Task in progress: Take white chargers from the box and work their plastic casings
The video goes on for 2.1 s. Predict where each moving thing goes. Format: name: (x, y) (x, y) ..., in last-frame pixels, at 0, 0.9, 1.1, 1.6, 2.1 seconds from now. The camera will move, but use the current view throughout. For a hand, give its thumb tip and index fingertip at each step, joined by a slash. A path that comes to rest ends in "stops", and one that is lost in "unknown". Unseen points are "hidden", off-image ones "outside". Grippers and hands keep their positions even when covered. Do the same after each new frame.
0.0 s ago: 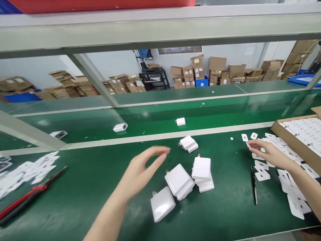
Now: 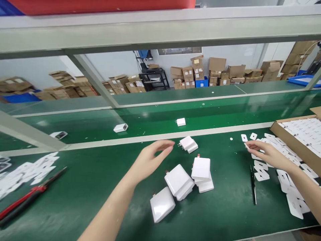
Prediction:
white USB charger: (187, 142) outside outside outside (219, 238)
white slotted charger end cap: (248, 145) (248, 207) outside outside outside
left hand: (173, 150)/(174, 151) outside/(212, 230) outside outside (218, 237)/outside
right hand: (248, 150)/(244, 148) (255, 215)/(242, 202) outside/(256, 240) outside outside

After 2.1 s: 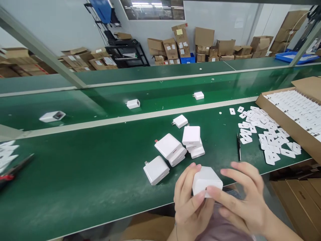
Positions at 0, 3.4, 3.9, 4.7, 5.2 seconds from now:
white USB charger: (207, 181) hidden hidden (154, 159) (154, 159)
white USB charger: (133, 104) hidden hidden (217, 156) (217, 157)
white USB charger: (199, 96) (219, 136) stops
white slotted charger end cap: hidden hidden hidden (232, 156) (220, 166)
right hand: (226, 207)/(210, 193) (222, 142)/(216, 135) (252, 159)/(237, 141) (237, 157)/(227, 148) (224, 172)/(213, 162)

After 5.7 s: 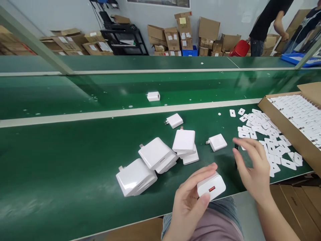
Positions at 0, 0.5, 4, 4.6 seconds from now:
white USB charger: (211, 185) (202, 190) (124, 175) (124, 175)
white USB charger: (153, 96) (153, 96) hidden (223, 201)
white slotted charger end cap: (212, 189) (204, 196) hidden hidden
white slotted charger end cap: hidden hidden (243, 143) (221, 191)
left hand: (206, 190)/(213, 173) (202, 191)/(209, 184) unknown
right hand: (234, 153)/(227, 148) (207, 191)/(201, 172) (246, 146)/(236, 134) (223, 203)/(211, 190)

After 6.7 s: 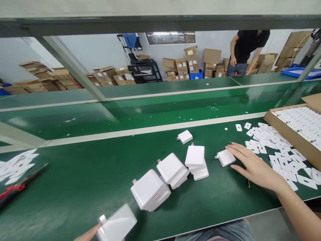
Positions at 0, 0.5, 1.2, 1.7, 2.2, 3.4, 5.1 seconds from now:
white USB charger: (226, 157) (240, 210) (224, 202) (224, 203) (226, 204) (223, 203) (126, 210)
white slotted charger end cap: hidden hidden (272, 137) (238, 201) (227, 205) (225, 208) hidden
right hand: (231, 165)/(223, 150) (248, 230)/(229, 197) (274, 139)/(269, 137) (246, 205)/(231, 192) (232, 215)/(218, 195) (227, 210)/(213, 184) (188, 142)/(188, 132)

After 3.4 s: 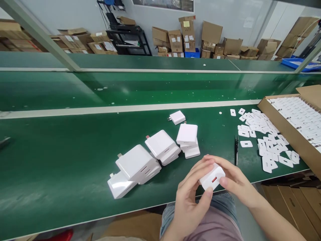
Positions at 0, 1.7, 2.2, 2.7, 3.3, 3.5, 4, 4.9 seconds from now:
white USB charger: (212, 176) (111, 183) stops
white USB charger: (178, 117) (176, 115) (243, 183) (238, 175) (223, 176) (220, 174) (218, 175) (219, 176)
white slotted charger end cap: hidden hidden hidden hidden (262, 124) (248, 135) (232, 162) (219, 178)
right hand: (216, 180)/(204, 159) (180, 122)/(181, 112) (255, 208)/(232, 176) (263, 129)/(260, 129) (264, 124)/(263, 127) (250, 135)/(246, 137) (235, 170)/(226, 156) (226, 189)/(213, 177)

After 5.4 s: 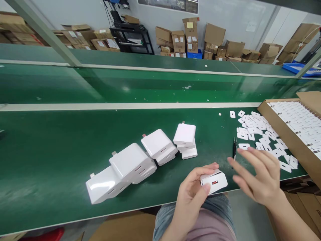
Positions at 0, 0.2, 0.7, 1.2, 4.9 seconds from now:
white slotted charger end cap: (215, 183) (215, 182) (216, 186) (218, 192) hidden
left hand: (210, 182)/(213, 175) (210, 181)/(213, 174) (213, 188)/(217, 177) (216, 196)/(218, 185) outside
right hand: (232, 176)/(223, 165) (231, 181)/(221, 169) (223, 191)/(213, 177) (221, 186)/(207, 165) outside

